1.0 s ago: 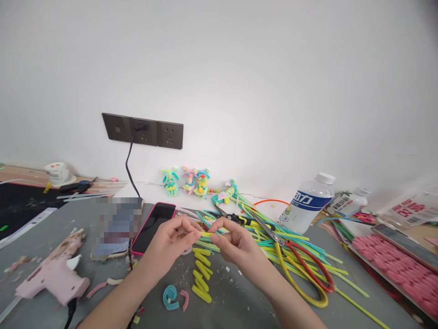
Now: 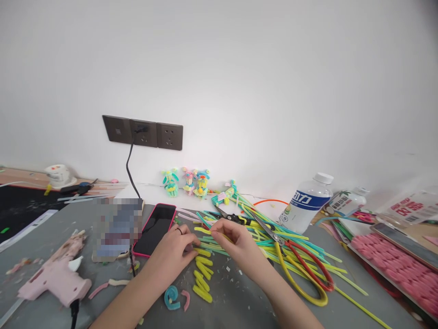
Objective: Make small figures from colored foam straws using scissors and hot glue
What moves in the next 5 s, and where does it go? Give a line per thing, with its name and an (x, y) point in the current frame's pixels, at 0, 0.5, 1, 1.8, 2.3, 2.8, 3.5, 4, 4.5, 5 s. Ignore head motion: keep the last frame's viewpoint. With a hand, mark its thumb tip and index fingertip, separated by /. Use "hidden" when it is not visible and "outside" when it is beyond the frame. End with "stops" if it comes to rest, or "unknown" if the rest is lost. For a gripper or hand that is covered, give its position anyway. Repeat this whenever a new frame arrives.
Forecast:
yellow fuzzy straw: (209, 239) (205, 233) (205, 235) (207, 233) (207, 232) (210, 233) (212, 234) (208, 236) (202, 249) (202, 247)
left hand: (195, 249)/(200, 250) (197, 239)/(199, 243) (202, 236)/(204, 238) (200, 232)/(202, 238) (199, 234)/(202, 241) (201, 236)/(202, 244) (202, 242)/(204, 248) (200, 249)/(201, 255) (207, 238)/(203, 251) (207, 237)/(200, 249)
right hand: (210, 229)/(213, 239) (210, 230)/(217, 241) (209, 233)/(216, 245) (209, 232)/(214, 240) (213, 229)/(216, 236) (215, 234)/(223, 243) (218, 235)/(226, 243) (218, 228)/(214, 235) (211, 237)/(203, 241) (212, 237)/(206, 246)

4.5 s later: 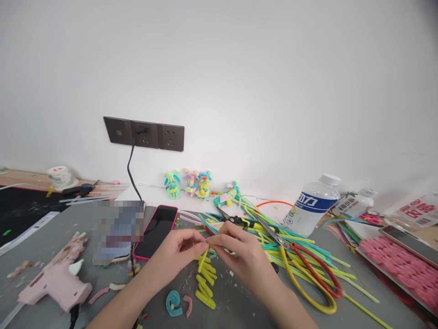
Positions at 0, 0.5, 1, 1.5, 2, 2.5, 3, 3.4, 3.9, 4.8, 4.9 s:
yellow fuzzy straw: (205, 253) (204, 252) (198, 238) (202, 240) (206, 241) (207, 244) (206, 237) (207, 247) (201, 275) (203, 267) (201, 267)
left hand: (210, 242)/(205, 255) (209, 241)/(202, 253) (201, 225)/(196, 236) (202, 228)/(202, 234) (207, 238)/(205, 239) (205, 240)/(202, 243) (201, 233)/(198, 239) (208, 242)/(204, 254) (214, 270)/(204, 278) (214, 255)/(201, 268) (213, 254)/(200, 265)
right hand: (214, 241)/(205, 245) (215, 241)/(209, 250) (205, 243)/(198, 246) (206, 241)/(204, 243) (208, 238)/(204, 246) (209, 238)/(211, 245) (211, 237)/(210, 242) (211, 241)/(210, 249) (209, 259)/(205, 269) (212, 246)/(210, 257) (213, 247)/(211, 256)

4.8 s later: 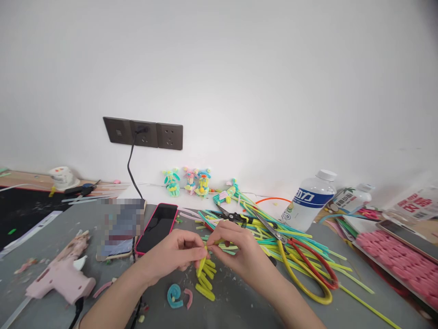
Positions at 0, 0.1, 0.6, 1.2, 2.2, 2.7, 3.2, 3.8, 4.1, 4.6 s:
yellow fuzzy straw: (203, 260) (201, 261) (203, 241) (210, 240) (213, 234) (212, 234) (209, 250) (209, 253) (204, 254) (200, 243)
left hand: (213, 249)/(201, 262) (212, 248)/(200, 259) (206, 227)/(199, 244) (201, 221)/(196, 236) (200, 226)/(197, 232) (212, 236)/(204, 246) (214, 249)/(213, 260) (216, 253)/(202, 262) (214, 246)/(196, 257) (205, 230)/(191, 245)
right hand: (211, 241)/(210, 251) (212, 241)/(210, 251) (212, 240)/(207, 248) (207, 243)/(197, 230) (211, 234)/(211, 235) (211, 228)/(213, 240) (208, 242)/(210, 254) (218, 227)/(213, 245) (219, 234)/(214, 243) (213, 233)/(212, 240)

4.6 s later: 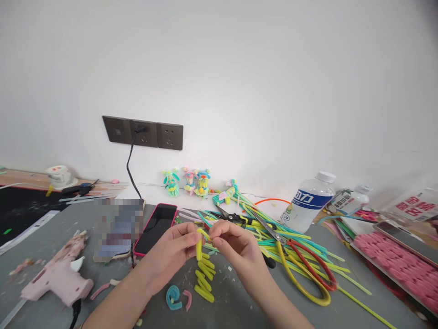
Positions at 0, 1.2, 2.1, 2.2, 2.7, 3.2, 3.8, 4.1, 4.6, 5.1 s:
yellow fuzzy straw: (200, 244) (205, 247) (214, 261) (215, 262) (207, 242) (206, 245) (207, 241) stops
left hand: (204, 231)/(190, 246) (204, 238)/(200, 239) (209, 253)/(201, 256) (209, 254)/(201, 257) (202, 237)/(197, 238) (205, 240)/(201, 241) (205, 240)/(199, 249) (204, 238)/(201, 236) (204, 234)/(197, 242) (204, 238)/(196, 244)
right hand: (213, 235)/(211, 241) (210, 239)/(209, 246) (225, 252)/(224, 262) (226, 253)/(224, 263) (223, 242)/(215, 235) (206, 247)/(211, 248) (214, 238)/(214, 249) (213, 238)/(215, 247) stops

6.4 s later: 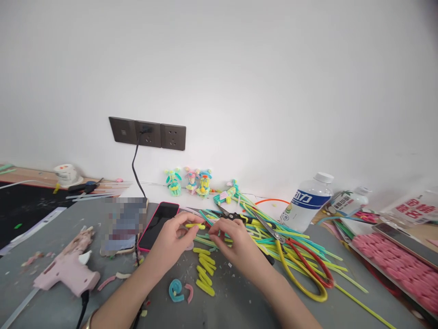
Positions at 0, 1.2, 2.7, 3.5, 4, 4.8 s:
blue curled fuzzy piece: (176, 291) (171, 297) (176, 255) (176, 255) (176, 255) hidden
left hand: (201, 224)/(204, 226) (188, 213)/(193, 223) (177, 205)/(187, 213) (189, 214)/(189, 227) (190, 218)/(197, 226) (188, 222)/(202, 221)
right hand: (212, 236)/(211, 240) (183, 300)/(180, 310) (202, 252)/(188, 259) (209, 238)/(202, 239) (46, 302)/(76, 249) (75, 275)/(80, 254)

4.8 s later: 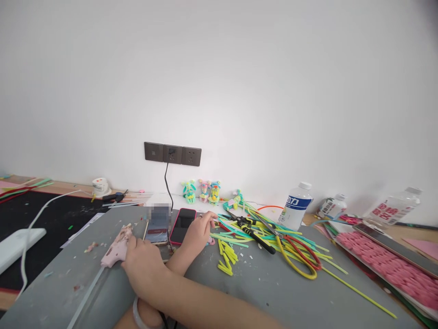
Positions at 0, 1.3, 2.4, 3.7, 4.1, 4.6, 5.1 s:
pink hot glue gun: (118, 249) (233, 219) (241, 223) (236, 228) (239, 222) stops
left hand: (209, 220)/(219, 219) (221, 223)/(221, 227) (217, 219)/(218, 221) (216, 219)/(219, 224) (213, 215)/(215, 221) (212, 212)/(215, 216) (209, 212)/(219, 216)
right hand: (128, 259)/(130, 244) (233, 220)/(224, 234) (233, 230)/(227, 235) (228, 236)/(224, 237) (232, 230)/(226, 234) (233, 229)/(229, 238) (233, 229)/(226, 234)

